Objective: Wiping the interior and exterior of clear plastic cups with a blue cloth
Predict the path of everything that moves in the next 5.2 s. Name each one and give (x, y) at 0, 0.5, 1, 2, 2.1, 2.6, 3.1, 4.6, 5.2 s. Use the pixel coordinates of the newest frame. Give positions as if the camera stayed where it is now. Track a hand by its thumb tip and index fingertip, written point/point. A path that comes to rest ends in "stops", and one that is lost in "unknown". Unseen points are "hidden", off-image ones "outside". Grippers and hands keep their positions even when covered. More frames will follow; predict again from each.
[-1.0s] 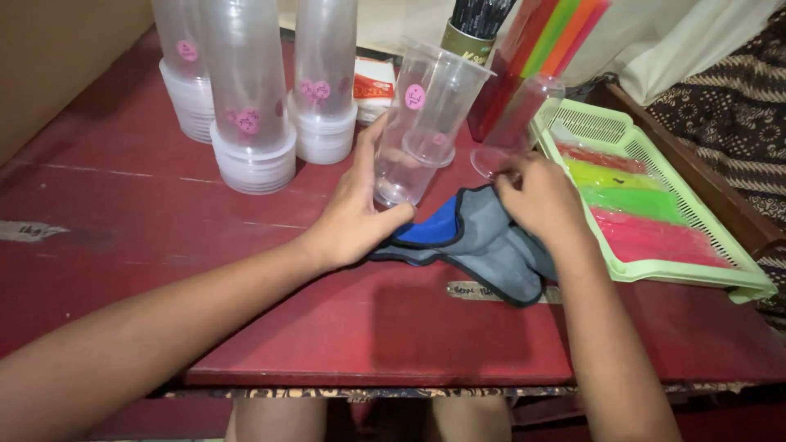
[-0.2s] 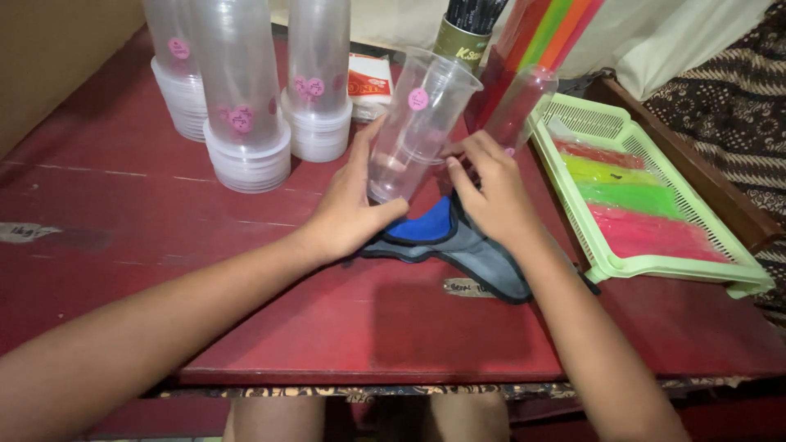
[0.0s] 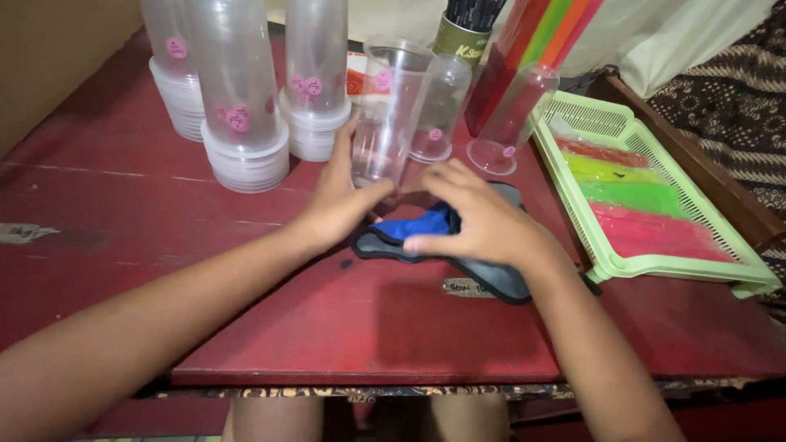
clear plastic cup with pink sticker: (388, 114) (389, 116) (414, 128) (418, 139) (414, 141) (422, 129) (447, 134) (453, 148) (445, 137)
blue and grey cloth: (457, 239) (468, 227) (476, 213) (489, 230) (489, 229) (498, 226) (504, 205) (495, 237) (494, 235)
left hand: (405, 189)/(372, 113) (393, 188)/(363, 117) (409, 200)/(388, 112) (423, 222)/(401, 119) (421, 221)/(399, 120) (411, 203)/(390, 97) (439, 219)/(416, 107) (410, 227)/(443, 143) (436, 209)/(416, 115)
right hand: (409, 243)/(411, 190) (445, 188)/(438, 149) (448, 165)/(460, 136) (414, 204)/(408, 187) (414, 205)/(409, 189) (421, 196)/(425, 178) (493, 141)/(487, 125) (431, 190)/(428, 178) (474, 185)/(477, 174)

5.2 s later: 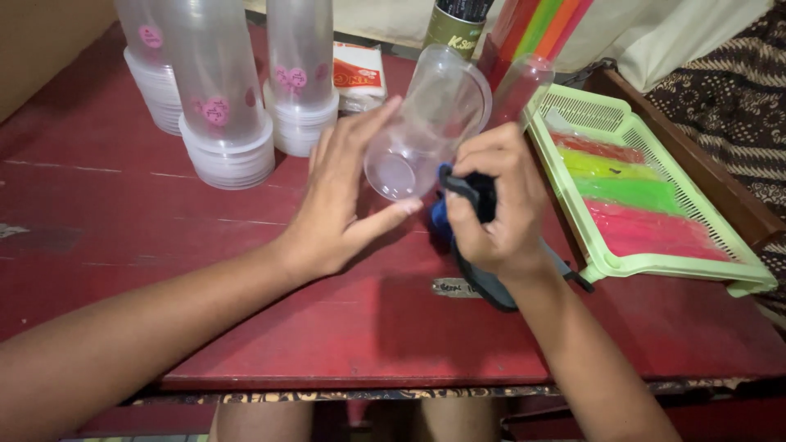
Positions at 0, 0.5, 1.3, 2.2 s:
clear plastic cup with pink sticker: (427, 130) (405, 119) (393, 172) (384, 166)
left hand: (418, 206)/(397, 107) (406, 197)/(392, 106) (401, 210)/(403, 132) (412, 196)/(403, 118)
right hand: (457, 181)/(460, 170) (456, 166)/(462, 153) (470, 158)/(468, 151) (451, 175)/(430, 163)

